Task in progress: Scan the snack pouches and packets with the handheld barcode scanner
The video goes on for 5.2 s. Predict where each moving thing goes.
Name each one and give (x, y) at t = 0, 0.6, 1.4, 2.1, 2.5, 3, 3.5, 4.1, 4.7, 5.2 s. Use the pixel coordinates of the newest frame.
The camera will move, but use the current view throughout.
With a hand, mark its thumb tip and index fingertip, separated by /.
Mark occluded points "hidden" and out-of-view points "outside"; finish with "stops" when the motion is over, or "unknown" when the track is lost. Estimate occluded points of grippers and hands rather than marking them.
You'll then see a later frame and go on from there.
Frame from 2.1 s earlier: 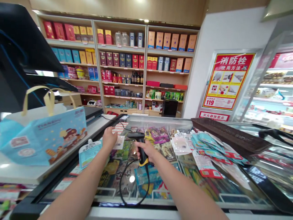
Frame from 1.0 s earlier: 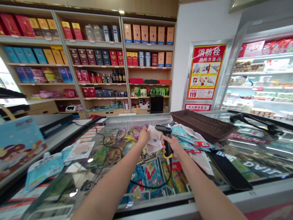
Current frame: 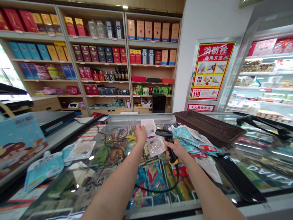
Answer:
black and yellow barcode scanner: (169, 144) (154, 146) (88, 164) (120, 149) (159, 141) (168, 139) (168, 139) (165, 143) (162, 144) (124, 149)
flat white snack packet: (148, 128) (132, 131) (72, 151) stops
flat white snack packet: (156, 145) (156, 145) (156, 145) (156, 145) (152, 144) (156, 145) (147, 125) (145, 127) (143, 128) (95, 141)
left hand: (142, 126)/(143, 127) (127, 129)/(128, 129) (63, 153)/(68, 147) (110, 138)/(110, 136) (153, 149)/(148, 139) (153, 149)/(156, 140) (142, 126)/(143, 128) (139, 127)/(141, 128) (138, 126)/(140, 127) (93, 138)/(96, 138)
right hand: (162, 143)/(165, 145) (147, 144)/(151, 149) (78, 163)/(84, 164) (111, 147)/(118, 149) (152, 138)/(156, 140) (163, 135)/(164, 139) (162, 136)/(164, 138) (159, 142)/(162, 144) (155, 142)/(157, 144) (116, 148)/(122, 151)

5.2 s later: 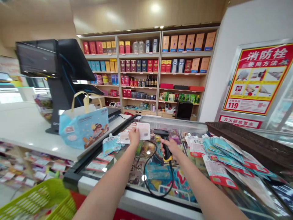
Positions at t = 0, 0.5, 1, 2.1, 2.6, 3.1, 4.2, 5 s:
black and yellow barcode scanner: (164, 142) (142, 144) (148, 144) (204, 141) (209, 142) (204, 148) (199, 147) (142, 144)
flat white snack packet: (143, 131) (125, 139) stops
white and red spouted pouch: (197, 146) (197, 146) (197, 146) (192, 140) (187, 133) (178, 131) (176, 131) (119, 137)
left hand: (137, 129)/(139, 130) (123, 140)/(119, 134) (121, 146)/(124, 136) (190, 144)/(188, 145) (178, 131)/(179, 133) (171, 129)/(172, 132) (168, 130)/(170, 132) (115, 134)/(117, 136)
right hand: (159, 139)/(162, 144) (136, 142)/(140, 145) (142, 141)/(145, 144) (197, 137)/(198, 140) (203, 138)/(203, 140) (197, 144)/(200, 149) (192, 143)/(195, 148) (136, 141)/(140, 144)

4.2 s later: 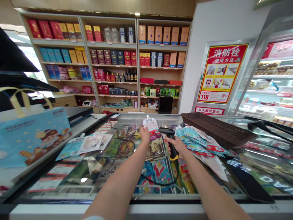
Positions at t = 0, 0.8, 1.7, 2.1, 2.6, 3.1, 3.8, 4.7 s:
black and yellow barcode scanner: (171, 141) (109, 148) (128, 142) (171, 136) (177, 136) (176, 138) (176, 139) (125, 144)
white and red spouted pouch: (152, 127) (83, 143) (72, 148) stops
white and red spouted pouch: (168, 138) (168, 138) (168, 138) (164, 135) (168, 132) (157, 122) (156, 122) hidden
left hand: (145, 127)/(147, 129) (78, 140)/(82, 143) (120, 133)/(120, 132) (163, 136)/(159, 135) (165, 134)/(164, 132) (151, 124)/(150, 124) (151, 124)/(150, 125) unknown
right hand: (164, 138)/(168, 142) (100, 146)/(108, 148) (120, 139)/(125, 142) (164, 135)/(167, 137) (171, 133)/(172, 136) (170, 136)/(172, 138) (169, 138)/(172, 141) (117, 142)/(123, 145)

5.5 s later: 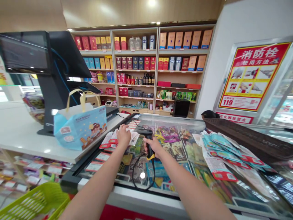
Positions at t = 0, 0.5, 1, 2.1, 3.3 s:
black and yellow barcode scanner: (148, 141) (194, 139) (209, 139) (206, 144) (165, 142)
blue spouted pouch: hidden hidden hidden (183, 124) (140, 128)
left hand: (127, 131)/(129, 127) (182, 134)/(183, 134) (195, 133)/(197, 136) (177, 124)/(177, 125) (135, 127)/(134, 128)
right hand: (142, 138)/(145, 142) (187, 136)/(190, 140) (204, 135)/(203, 137) (199, 141)/(202, 146) (159, 139)/(162, 143)

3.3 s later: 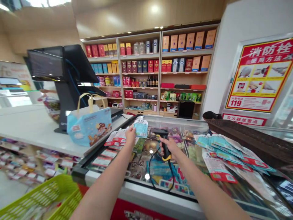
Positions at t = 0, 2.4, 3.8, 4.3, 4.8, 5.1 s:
black and yellow barcode scanner: (164, 141) (207, 143) (192, 143) (146, 145) (130, 149) (135, 147)
blue spouted pouch: (141, 128) (100, 155) stops
blue spouted pouch: hidden (184, 128) (170, 124) (131, 129) (119, 146) (124, 155)
left hand: (136, 127)/(136, 128) (179, 129)/(178, 128) (166, 126)/(164, 123) (127, 132)/(126, 130) (112, 142)/(111, 137) (116, 139)/(117, 135)
right hand: (158, 138)/(161, 142) (200, 138)/(201, 141) (185, 138)/(188, 143) (138, 143)/(143, 144) (124, 149)/(128, 150) (128, 146)/(133, 147)

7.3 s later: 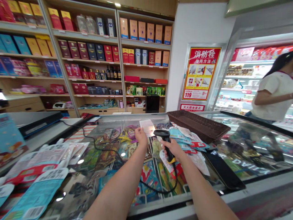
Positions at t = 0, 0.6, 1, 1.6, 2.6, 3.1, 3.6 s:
black and yellow barcode scanner: (166, 142) (162, 144) (139, 148) (67, 172) (129, 147) (163, 139) (164, 139)
flat white snack packet: (147, 128) (145, 129) (116, 134) (38, 164) (28, 175) stops
left hand: (141, 128)/(141, 129) (138, 130)/(138, 130) (109, 134)/(109, 135) (31, 162)/(35, 161) (122, 139)/(122, 135) unknown
right hand: (159, 142)/(164, 146) (156, 141)/(159, 146) (131, 146)/(136, 152) (50, 176)/(64, 175) (120, 145)/(126, 147) (157, 135)/(159, 141) (158, 136)/(160, 140)

